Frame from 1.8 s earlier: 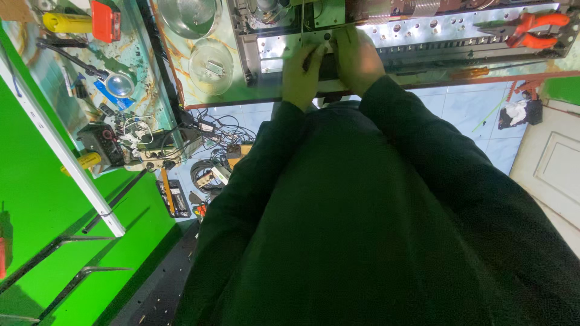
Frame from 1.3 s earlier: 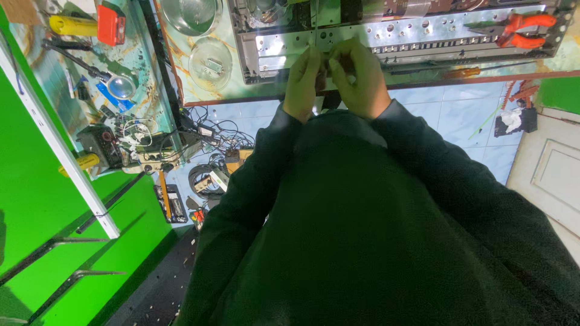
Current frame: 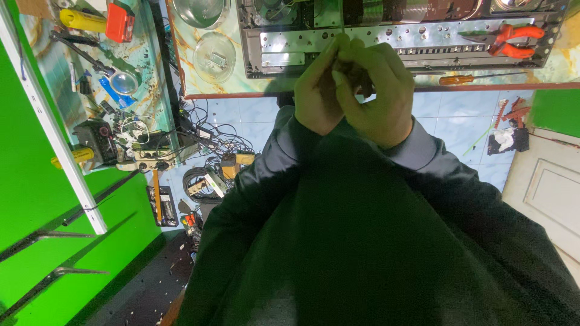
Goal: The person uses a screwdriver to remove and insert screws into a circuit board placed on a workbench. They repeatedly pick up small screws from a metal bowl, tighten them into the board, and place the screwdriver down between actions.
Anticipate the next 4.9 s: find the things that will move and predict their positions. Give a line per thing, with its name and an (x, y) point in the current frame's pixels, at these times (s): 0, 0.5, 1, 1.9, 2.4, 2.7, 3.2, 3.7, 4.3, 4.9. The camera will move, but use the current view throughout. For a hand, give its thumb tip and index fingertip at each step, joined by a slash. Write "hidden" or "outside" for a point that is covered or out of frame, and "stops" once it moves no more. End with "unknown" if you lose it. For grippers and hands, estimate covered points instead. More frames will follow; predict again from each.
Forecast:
long screwdriver with orange and black handle: (343, 14) (342, 17) (336, 17) (310, 15) (245, 14) outside outside outside outside outside
left hand: (326, 48)/(349, 53) (328, 51)/(357, 54) (285, 37)/(338, 64) (268, 36)/(321, 56) (216, 41)/(266, 57) (175, 37)/(207, 53) (151, 47)/(162, 50) (160, 38)/(165, 31) (202, 12)/(206, 11) (192, 17)/(191, 11)
right hand: (340, 74)/(348, 52) (343, 65)/(348, 56) (338, 92)/(342, 83) (334, 96)/(335, 81) (281, 88)/(283, 81) (213, 88)/(208, 77) (168, 67)/(168, 67) (167, 34)/(174, 33) (215, 9)/(223, 9) (204, 17)/(210, 6)

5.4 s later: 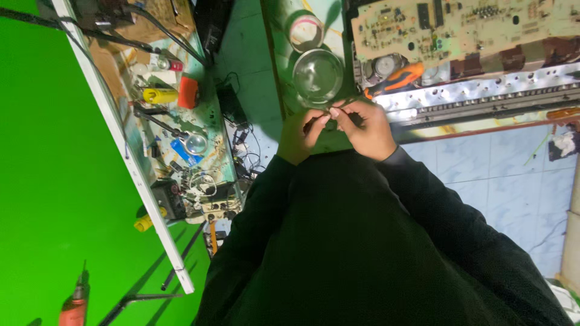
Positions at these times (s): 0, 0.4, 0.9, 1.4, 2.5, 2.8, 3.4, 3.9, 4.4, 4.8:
long screwdriver with orange and black handle: (370, 93) (398, 121) (447, 151) (574, 147) (545, 102) (542, 105) (510, 102) (467, 83) (494, 102) (521, 97)
left hand: (325, 118)/(326, 116) (320, 126)/(320, 119) (346, 117)/(351, 118) (424, 108)/(424, 117) (456, 92)/(452, 83) (456, 90)/(451, 83) (451, 91)/(445, 84) (518, 109)/(518, 68) (514, 103)/(530, 86) (511, 101)/(533, 80)
right hand: (334, 114)/(335, 114) (343, 128)/(341, 122) (379, 137)/(378, 129) (471, 124)/(472, 113) (472, 91)/(471, 84) (470, 91)/(468, 85) (461, 88)/(457, 82) (450, 92)/(447, 83) (452, 106)/(449, 90) (551, 91)/(549, 75)

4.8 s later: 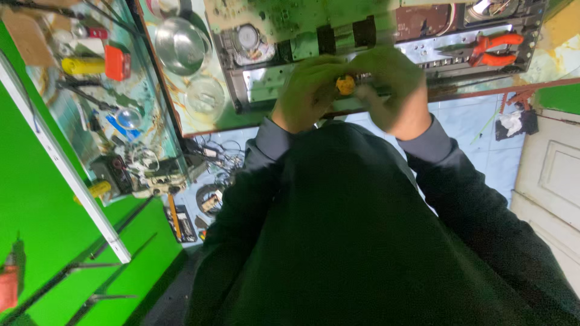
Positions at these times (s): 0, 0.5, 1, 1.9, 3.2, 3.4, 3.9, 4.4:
long screwdriver with orange and black handle: (344, 85) (335, 86) (342, 86) (330, 92) (339, 83) (342, 77) stops
left hand: (339, 89)/(351, 68) (331, 90)/(340, 75) (339, 90)/(346, 73) (335, 105)/(335, 89) (342, 93)/(343, 51) (349, 86)/(350, 64) (340, 78)/(346, 41) (334, 81)/(344, 56)
right hand: (356, 81)/(350, 64) (325, 87)/(327, 70) (339, 88)/(330, 74) (333, 98)/(322, 93) (349, 83)/(340, 74) (350, 78)/(344, 71) (354, 75)/(341, 60) (353, 79)/(344, 62)

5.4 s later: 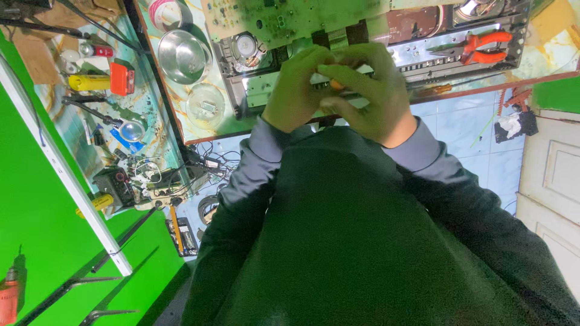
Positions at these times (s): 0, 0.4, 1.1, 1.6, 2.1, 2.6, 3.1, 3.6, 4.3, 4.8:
long screwdriver with orange and black handle: (336, 85) (342, 80) (345, 78) (341, 68) (338, 69) (337, 73) (335, 81) (333, 61) (353, 58) (355, 57)
left hand: (346, 90)/(337, 57) (345, 85)/(344, 59) (342, 89)/(352, 61) (345, 81)/(342, 59) (334, 84)/(340, 55) (339, 78)/(346, 56) (340, 77)/(348, 52) (341, 70)/(344, 53) (341, 74)/(334, 42) (325, 80)/(323, 67)
right hand: (327, 101)/(328, 70) (328, 101)/(331, 61) (346, 86)/(345, 43) (339, 76)/(343, 51) (344, 76)/(334, 55) (351, 83)/(334, 63) (319, 92)/(337, 64) (335, 68)/(329, 45) (346, 75)/(342, 74) (345, 73)/(342, 67)

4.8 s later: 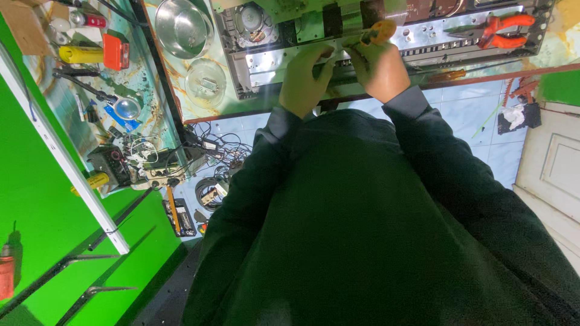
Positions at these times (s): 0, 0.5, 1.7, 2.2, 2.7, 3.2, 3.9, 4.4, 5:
long screwdriver with orange and black handle: (366, 39) (377, 35) (318, 33) (322, 29) (315, 30) (292, 24) (301, 10) (292, 22) (285, 25)
left hand: (332, 62)/(330, 48) (335, 66)/(332, 49) (321, 53)/(314, 63) (327, 51)/(326, 56) (319, 47)/(327, 61) (268, 45)/(317, 51) (310, 39)/(334, 51) (267, 39)/(305, 60) (265, 39)/(297, 61)
right hand: (354, 56)/(351, 49) (358, 56)/(352, 46) (338, 60)/(341, 49) (344, 57)/(351, 52) (346, 62)/(345, 47) (327, 74)/(331, 67) (354, 56)/(348, 56) (341, 65)/(343, 54) (347, 62)/(346, 46)

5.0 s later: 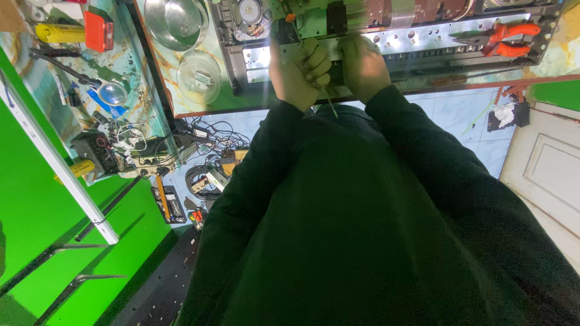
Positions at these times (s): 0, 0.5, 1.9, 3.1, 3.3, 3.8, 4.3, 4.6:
long screwdriver with orange and black handle: (291, 19) (304, 12) hidden (151, 35) (92, 22) (124, 23) (155, 10) (155, 7)
left hand: (268, 33)/(302, 58) (277, 32)/(314, 59) (268, 26)/(322, 54) (155, 63)/(186, 67) (110, 42)/(133, 59) (146, 52)/(156, 47) (150, 31)/(174, 32) (147, 26)/(158, 34)
right hand: (351, 59)/(351, 42) (319, 87)/(312, 75) (345, 85)/(339, 77) (188, 105)/(172, 93) (149, 101)/(136, 91) (138, 53)/(142, 52) (175, 27)/(172, 21) (168, 25)/(174, 25)

